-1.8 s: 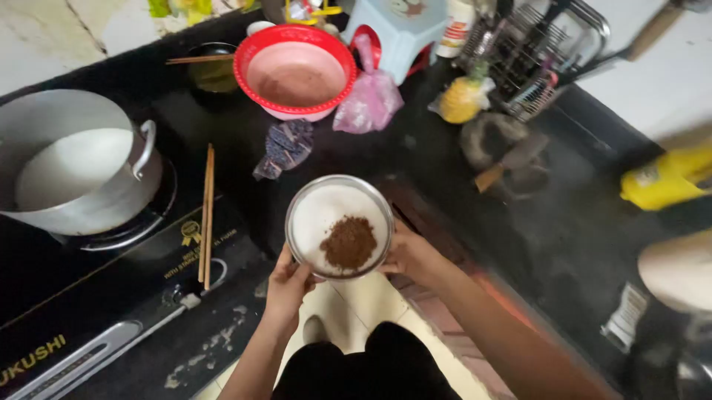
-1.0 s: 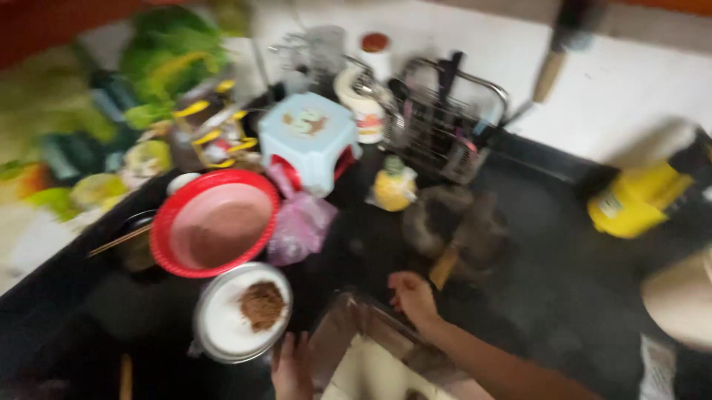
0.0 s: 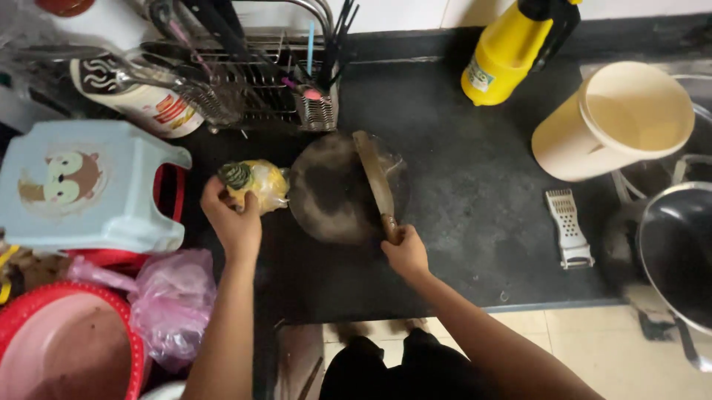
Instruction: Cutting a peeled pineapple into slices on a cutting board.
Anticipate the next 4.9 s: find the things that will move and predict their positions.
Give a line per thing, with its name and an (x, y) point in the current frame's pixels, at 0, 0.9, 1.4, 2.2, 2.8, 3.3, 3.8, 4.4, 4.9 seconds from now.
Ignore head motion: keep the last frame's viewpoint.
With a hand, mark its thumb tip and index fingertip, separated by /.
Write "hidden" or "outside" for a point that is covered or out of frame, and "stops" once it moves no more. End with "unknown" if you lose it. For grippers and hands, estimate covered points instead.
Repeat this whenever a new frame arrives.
large knife with wooden handle: (380, 193) (448, 213) (441, 213) (441, 213) (441, 213) (441, 213) (441, 213) (441, 213) (386, 250)
round dark cutting board: (346, 188) (422, 221) stops
peeled pineapple: (258, 186) (339, 235) (335, 230) (327, 238) (330, 242) (327, 238) (330, 236) (333, 236) (333, 225)
green pineapple crown: (235, 176) (324, 232) (329, 232) (318, 240) (329, 255) (320, 241) (325, 235) (323, 237) (308, 219)
clear plastic bag: (268, 192) (351, 246) (352, 246) (339, 255) (337, 249) (325, 259) (332, 260) (358, 237) (358, 232)
left hand: (251, 189)/(224, 172) (344, 233)/(319, 217) (349, 261)/(342, 250) (334, 264)/(327, 265) (273, 279)/(272, 275) (298, 270)/(295, 281) (312, 267)/(296, 234) (342, 257)/(309, 216) (317, 219)/(290, 214)
right hand: (381, 245)/(396, 235) (477, 262)/(492, 242) (363, 254)/(362, 239) (343, 259)/(356, 251) (383, 218)/(387, 207) (358, 231)/(358, 221) (361, 247)/(348, 205) (447, 250)/(461, 224) (407, 282)/(399, 260)

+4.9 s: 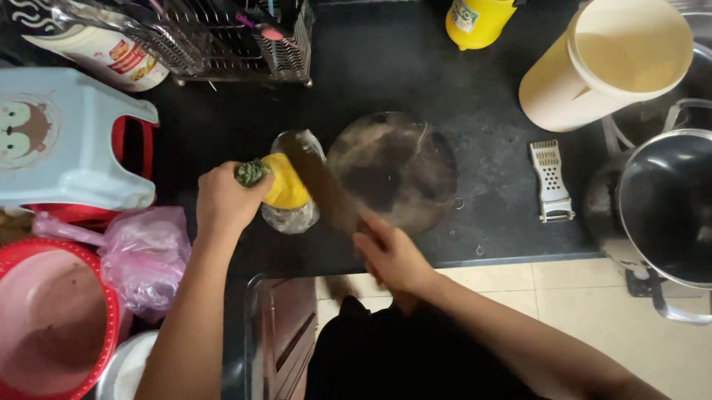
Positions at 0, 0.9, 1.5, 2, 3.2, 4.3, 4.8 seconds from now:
large knife with wooden handle: (338, 206) (304, 198) (307, 202) (291, 238) outside (431, 174) (507, 197)
peeled pineapple: (284, 181) (295, 182) stops
green pineapple crown: (251, 173) (264, 176) (258, 174) (221, 318) outside hidden hidden
left hand: (268, 175)/(242, 171) (282, 184)/(261, 178) (274, 170)/(262, 184) (199, 336)/(219, 317) outside unknown
right hand: (357, 238)/(353, 216) (318, 217)/(310, 212) (319, 222)/(316, 210) (326, 279)/(310, 251) outside (444, 214)/(433, 189) outside

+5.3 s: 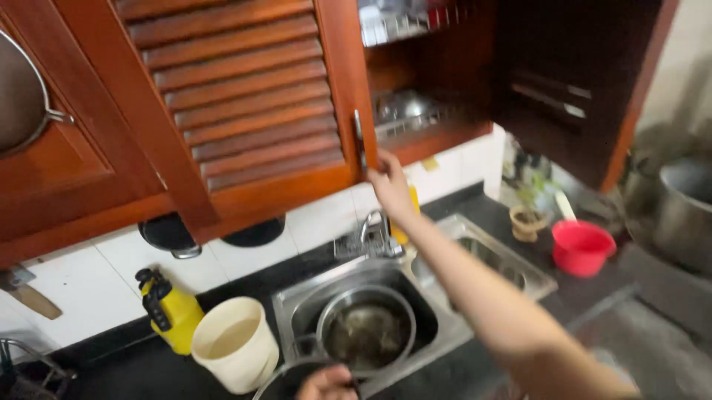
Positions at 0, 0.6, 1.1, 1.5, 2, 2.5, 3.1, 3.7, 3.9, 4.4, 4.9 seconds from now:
louvered wooden cabinet door: (250, 106) outside outside outside (127, 327) (300, 198) (202, 220) hidden hidden hidden hidden
shallow white dish: hidden (175, 13) (175, 13) (257, 82) (340, 152) (415, 215) outside outside outside (143, 386) (141, 388)
left hand: (336, 392)/(341, 374) (196, 265)/(165, 224) (293, 295)/(281, 247) (96, 384)/outside (86, 385)/(36, 343) (336, 249)/(277, 224) outside outside outside outside outside
right hand: (372, 173)/(377, 152) (292, 186)/(278, 185) outside (206, 71)/(213, 77) (406, 183)/(405, 180) (437, 226)/(436, 226) outside outside outside outside outside

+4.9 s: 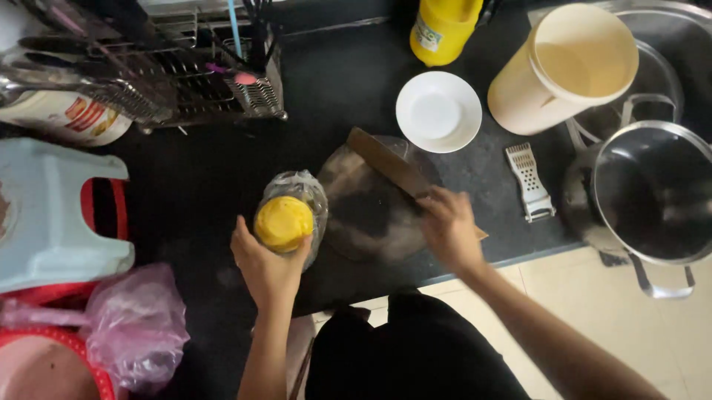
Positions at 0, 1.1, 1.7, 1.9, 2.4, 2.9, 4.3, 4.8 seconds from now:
large knife with wooden handle: (409, 179) (411, 184) (411, 184) (411, 184) (407, 187) (423, 197) (435, 195) (407, 198)
peeled pineapple: (284, 223) (251, 251) (174, 286) (206, 264) (311, 215) (340, 208) (365, 194) (345, 201)
clear plastic bag: (298, 213) (264, 234) (230, 224) (227, 236) stops
left hand: (309, 239)/(241, 217) (238, 269)/(228, 251) (118, 331)/(125, 276) (156, 300)/(166, 255) (269, 220)/(299, 194) (317, 219)/(327, 198) (380, 197)/(341, 198) (341, 208)/(330, 201)
right hand: (424, 220)/(416, 200) (301, 237)/(306, 237) (267, 253)/(274, 261) (306, 263)/(304, 250) (434, 224)/(442, 203) (446, 247)/(452, 221) (457, 246)/(454, 209) (448, 263)/(431, 222)

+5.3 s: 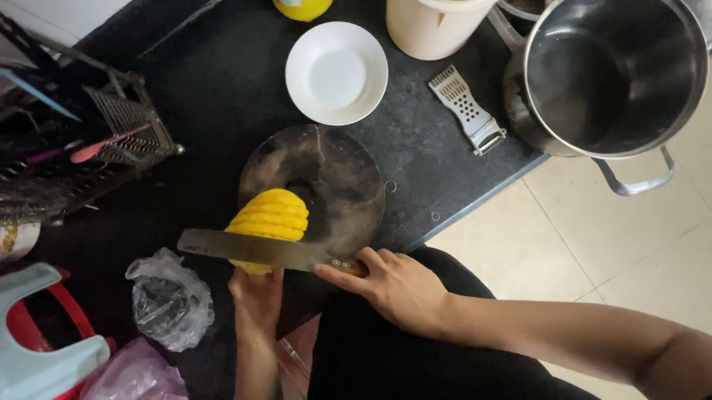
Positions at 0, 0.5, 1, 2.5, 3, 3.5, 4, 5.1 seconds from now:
large knife with wooden handle: (284, 254) (336, 226) (325, 231) (317, 227) (347, 219) (345, 213) (356, 199) (359, 183)
peeled pineapple: (268, 227) (266, 227) (246, 253) (243, 252) (236, 250) (234, 178) stops
peeled pineapple half: hidden hidden hidden hidden hidden (289, 225) (294, 222) (222, 267)
left hand: (255, 265)/(254, 248) (261, 242)/(258, 222) (277, 229)/(277, 211) (285, 215)/(271, 214) (287, 213)/(272, 215) (279, 234)/(263, 229) (274, 257)/(274, 250) (210, 295)/(206, 291)
right hand: (362, 287)/(317, 265) (374, 267)/(357, 226) (393, 283)/(357, 245) (383, 267)/(369, 244) (371, 239)/(374, 229) (377, 238)/(378, 223) (379, 234)/(380, 211) (383, 235)/(393, 221)

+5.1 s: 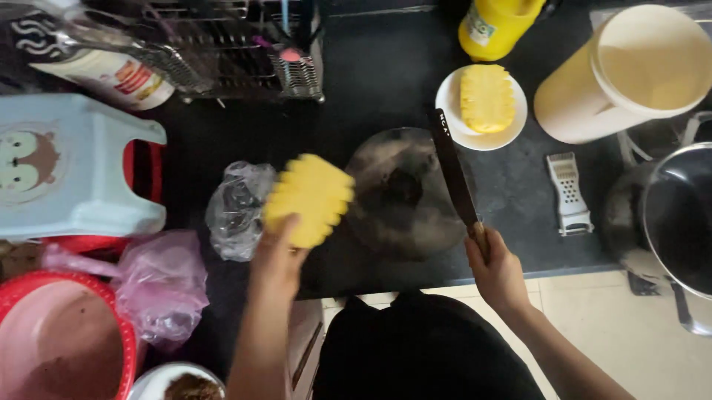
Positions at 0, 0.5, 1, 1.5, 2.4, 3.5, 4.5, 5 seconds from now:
large knife with wooden handle: (461, 194) (460, 190) (514, 208) (557, 248) (503, 216) (429, 233) (413, 227) (408, 226)
peeled pineapple: (486, 99) (486, 99) (486, 99) (534, 94) (559, 114) (480, 180) (465, 168) (463, 200)
peeled pineapple half: (308, 200) (254, 209) (238, 217) stops
left hand: (297, 214)/(282, 212) (246, 217)/(228, 223) (437, 149)/(418, 125) (476, 106)/(461, 99) (430, 157)/(421, 124) (406, 226)/(405, 183) (402, 224)/(402, 183) (398, 226)/(399, 186)
right hand: (464, 245)/(474, 240) (461, 247)/(471, 245) (507, 269)/(514, 257) (540, 304)/(543, 298) (508, 275)/(509, 263) (439, 292)/(448, 275) (417, 271)/(425, 267) (412, 267)/(421, 260)

